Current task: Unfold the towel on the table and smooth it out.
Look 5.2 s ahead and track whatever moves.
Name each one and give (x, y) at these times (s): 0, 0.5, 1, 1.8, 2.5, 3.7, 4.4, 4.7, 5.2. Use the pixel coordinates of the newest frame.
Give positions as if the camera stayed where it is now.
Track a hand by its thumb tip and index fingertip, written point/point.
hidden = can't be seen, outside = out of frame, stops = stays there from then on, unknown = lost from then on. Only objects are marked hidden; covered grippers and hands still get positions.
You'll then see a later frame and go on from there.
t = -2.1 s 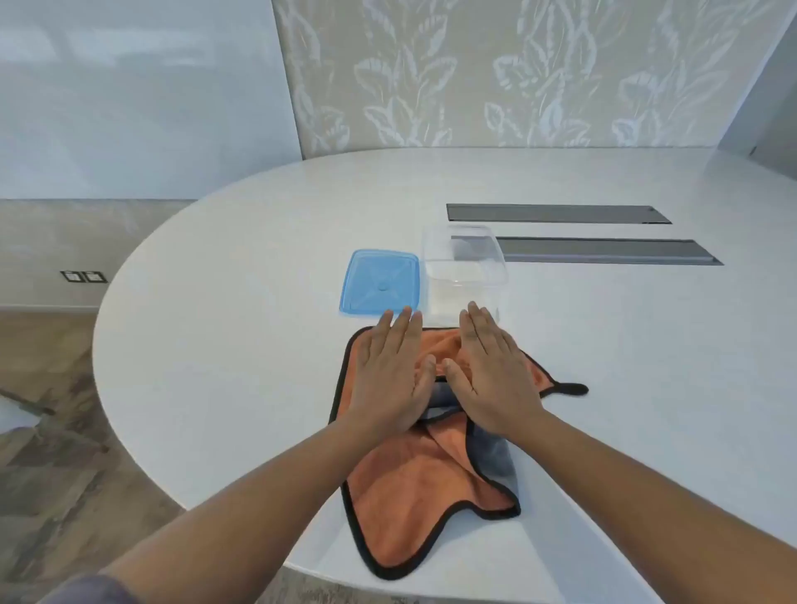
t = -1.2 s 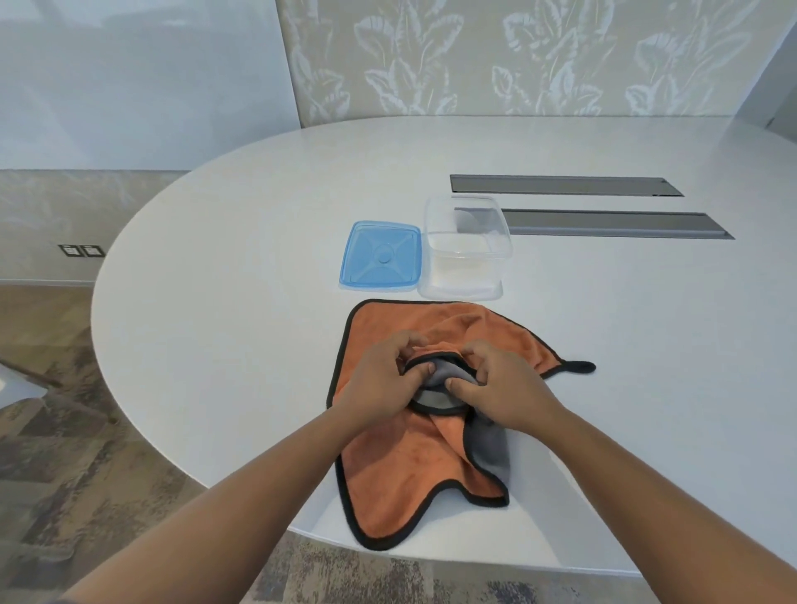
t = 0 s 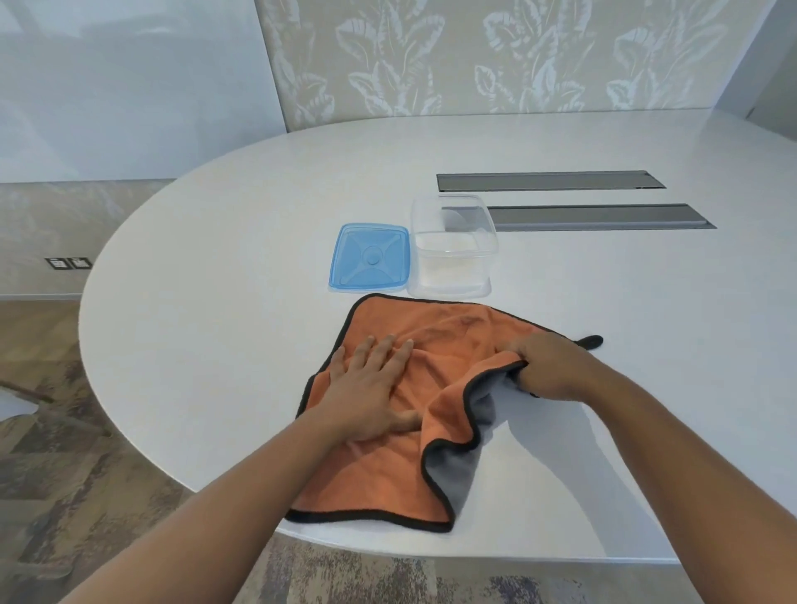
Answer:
orange and gray towel: (421, 401) (419, 406) (434, 398) (433, 406) (437, 407) (428, 426) (432, 414) stops
left hand: (427, 416)/(409, 338) (428, 378)/(412, 342) (448, 405)/(417, 337) (428, 430)/(429, 344) (427, 411)/(420, 337) (375, 523)/(392, 444) (392, 509)/(408, 385) (410, 521)/(420, 390) (457, 571)/(451, 511)
right hand: (523, 374)/(524, 379) (452, 361)/(446, 348) (461, 434)/(453, 345) (444, 371)/(463, 331) (435, 366)/(451, 327) (414, 377)/(428, 338) (444, 354)/(462, 326) (441, 376)/(448, 361) (450, 421)/(452, 416)

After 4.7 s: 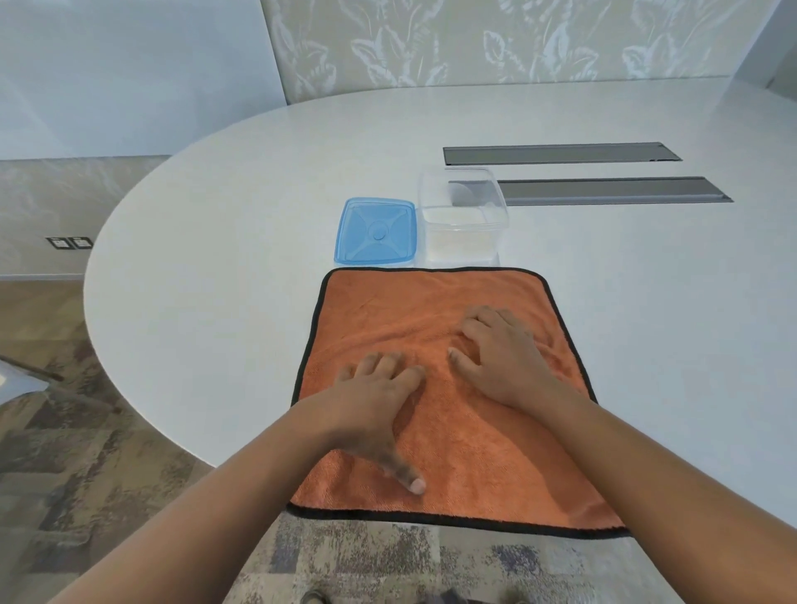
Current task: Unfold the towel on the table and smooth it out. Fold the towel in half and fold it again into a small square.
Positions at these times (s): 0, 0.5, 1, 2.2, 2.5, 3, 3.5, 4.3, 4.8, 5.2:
orange and gray towel: (441, 389) (437, 386) (442, 375) (435, 337) (435, 337) (433, 338) (432, 344) (437, 338) stops
left hand: (421, 491)/(430, 365) (467, 539)/(462, 481) (464, 441)/(460, 443) (345, 312)/(335, 311) (340, 297)/(339, 327) (329, 354)/(335, 326) (314, 298)/(314, 288) (329, 284)/(320, 289) (328, 339)/(314, 328) (300, 386)/(312, 312)
right hand: (451, 351)/(457, 336) (460, 395)/(462, 390) (471, 396)/(477, 399) (543, 317)/(540, 299) (539, 302)/(537, 313) (548, 343)/(538, 338) (551, 314)/(548, 319) (550, 307)/(543, 284) (471, 331)/(481, 311) (470, 329)/(483, 306)

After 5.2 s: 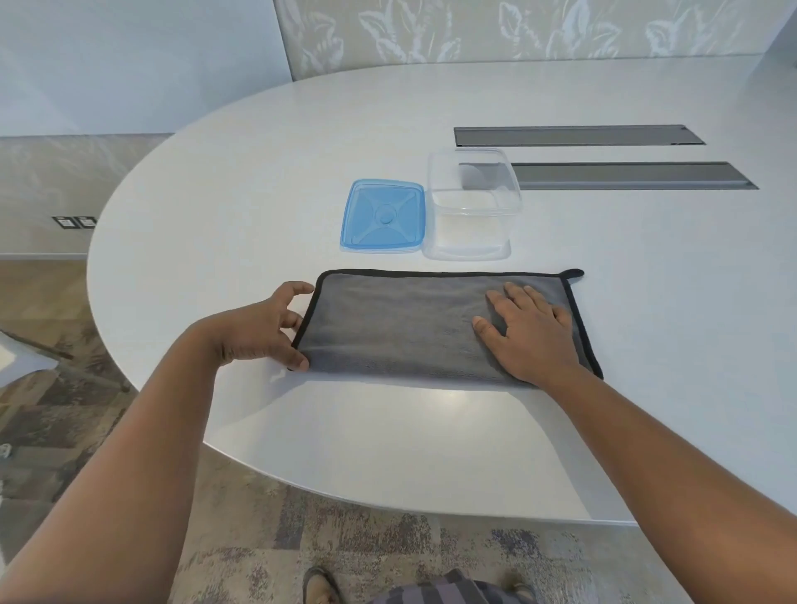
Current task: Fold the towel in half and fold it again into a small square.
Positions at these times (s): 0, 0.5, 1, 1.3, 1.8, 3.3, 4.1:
left hand: (303, 371)/(316, 296) (406, 302)/(393, 264) (417, 336)/(388, 283) (454, 327)/(434, 284) (374, 297)/(353, 279) (337, 265)/(335, 271) (393, 298)/(400, 284)
right hand: (479, 317)/(492, 294) (481, 316)/(493, 288) (506, 319)/(545, 292) (475, 304)/(490, 273) (490, 302)/(508, 270) (483, 277)/(472, 282) (417, 299)/(420, 275)

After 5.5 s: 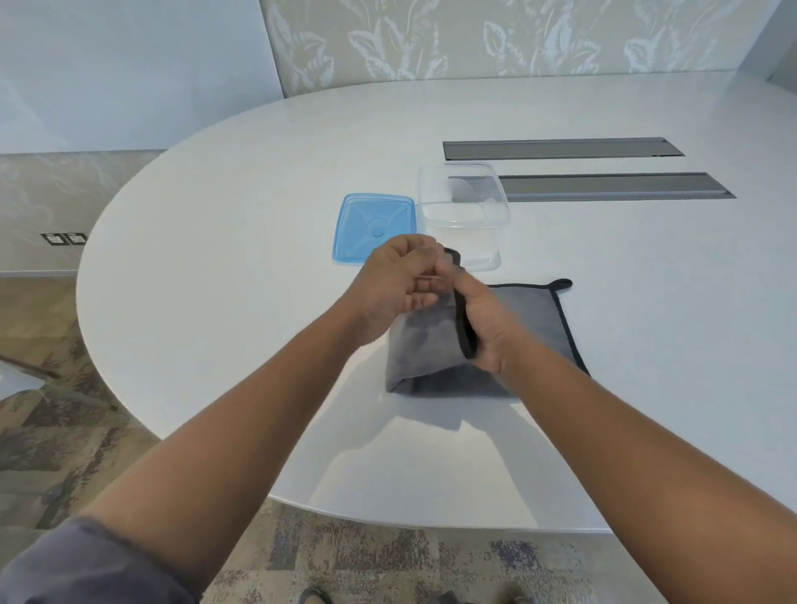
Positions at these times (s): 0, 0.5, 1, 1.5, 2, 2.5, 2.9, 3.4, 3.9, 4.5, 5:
orange and gray towel: (463, 334) (502, 327) (505, 335) (506, 336) (435, 328) stops
left hand: (438, 247)/(439, 252) (442, 368)/(449, 304) (449, 367)/(470, 321) (454, 377)/(482, 331) (371, 365)/(406, 319) (375, 369)/(394, 326) (407, 308)/(407, 290) (420, 310)/(416, 284) (422, 312)/(419, 281) (411, 332)/(415, 301) (424, 394)/(431, 351)
right hand: (430, 266)/(410, 278) (531, 297)/(516, 287) (567, 314)/(550, 311) (561, 326)/(560, 280) (485, 316)/(479, 288) (491, 320)/(484, 294) (446, 319)/(448, 291) (434, 323)/(450, 290) (435, 318)/(448, 285) (430, 330)/(431, 299) (443, 370)/(445, 361)

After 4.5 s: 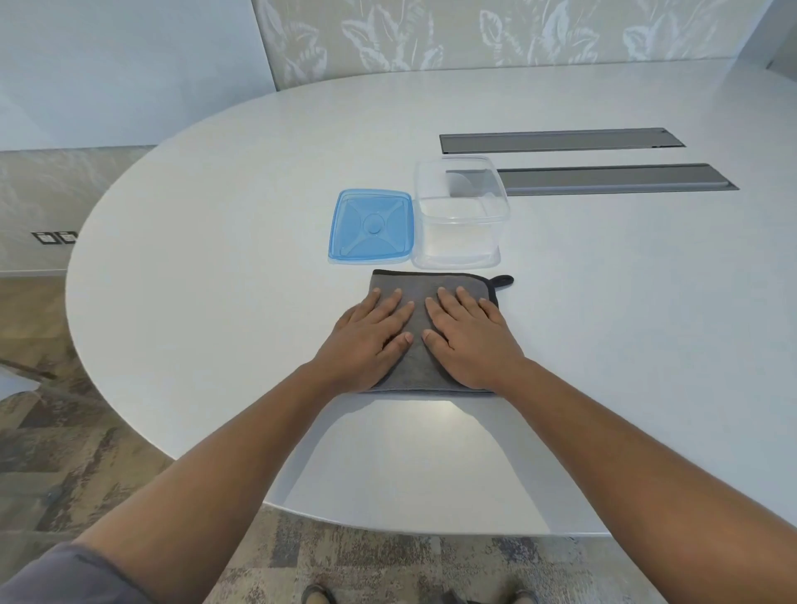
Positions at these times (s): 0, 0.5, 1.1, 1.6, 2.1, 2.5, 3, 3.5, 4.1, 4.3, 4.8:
orange and gray towel: (433, 331) (431, 328) (433, 323) (434, 315) stops
left hand: (409, 333)/(412, 301) (424, 398)/(429, 352) (411, 362)/(413, 358) (399, 396)/(418, 341) (378, 337)/(397, 333) (387, 307)/(403, 297) (387, 276)/(379, 298) (385, 284)/(375, 306) (378, 278)/(374, 302) (378, 276)/(372, 297) (375, 281)/(371, 273)
right hand: (428, 330)/(429, 298) (442, 372)/(444, 363) (449, 397)/(453, 365) (478, 333)/(475, 325) (483, 361)/(478, 336) (487, 301)/(479, 297) (495, 281)/(500, 302) (495, 286)/(510, 270) (494, 279)/(501, 288) (496, 278)/(500, 284) (495, 282)/(502, 280)

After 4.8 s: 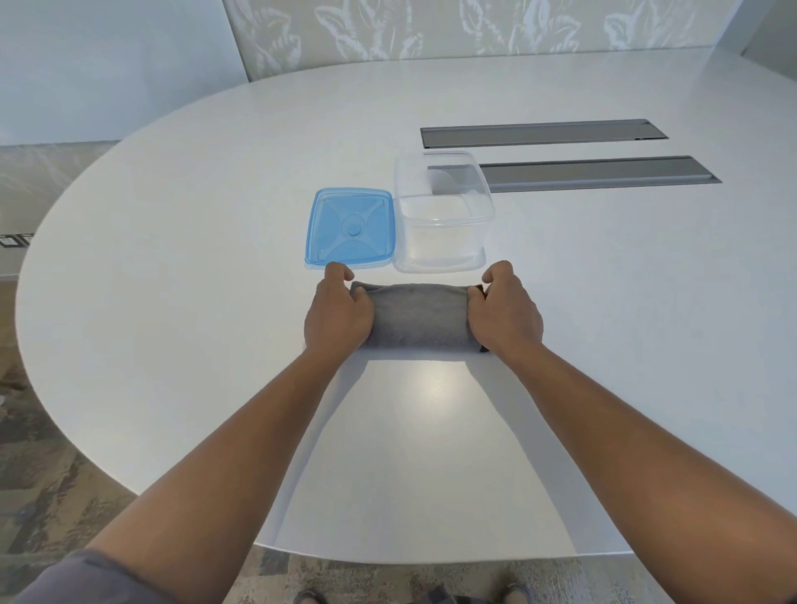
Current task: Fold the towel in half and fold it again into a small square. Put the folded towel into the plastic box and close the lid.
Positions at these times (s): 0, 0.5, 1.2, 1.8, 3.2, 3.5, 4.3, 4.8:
orange and gray towel: (420, 318) (419, 313) (421, 320) (419, 317) (415, 293) (426, 223) (433, 145) (435, 177)
left hand: (354, 288)/(350, 279) (407, 311)/(419, 297) (410, 312)/(379, 283) (381, 302)/(361, 278) (395, 261)/(396, 236) (382, 162)/(391, 194) (431, 146)/(416, 128) (424, 135)/(411, 144)
right hand: (480, 286)/(488, 284) (428, 304)/(425, 288) (438, 303)/(464, 276) (455, 301)/(478, 277) (412, 288)/(411, 269) (423, 203)/(425, 198) (448, 131)/(449, 115) (452, 157)/(452, 161)

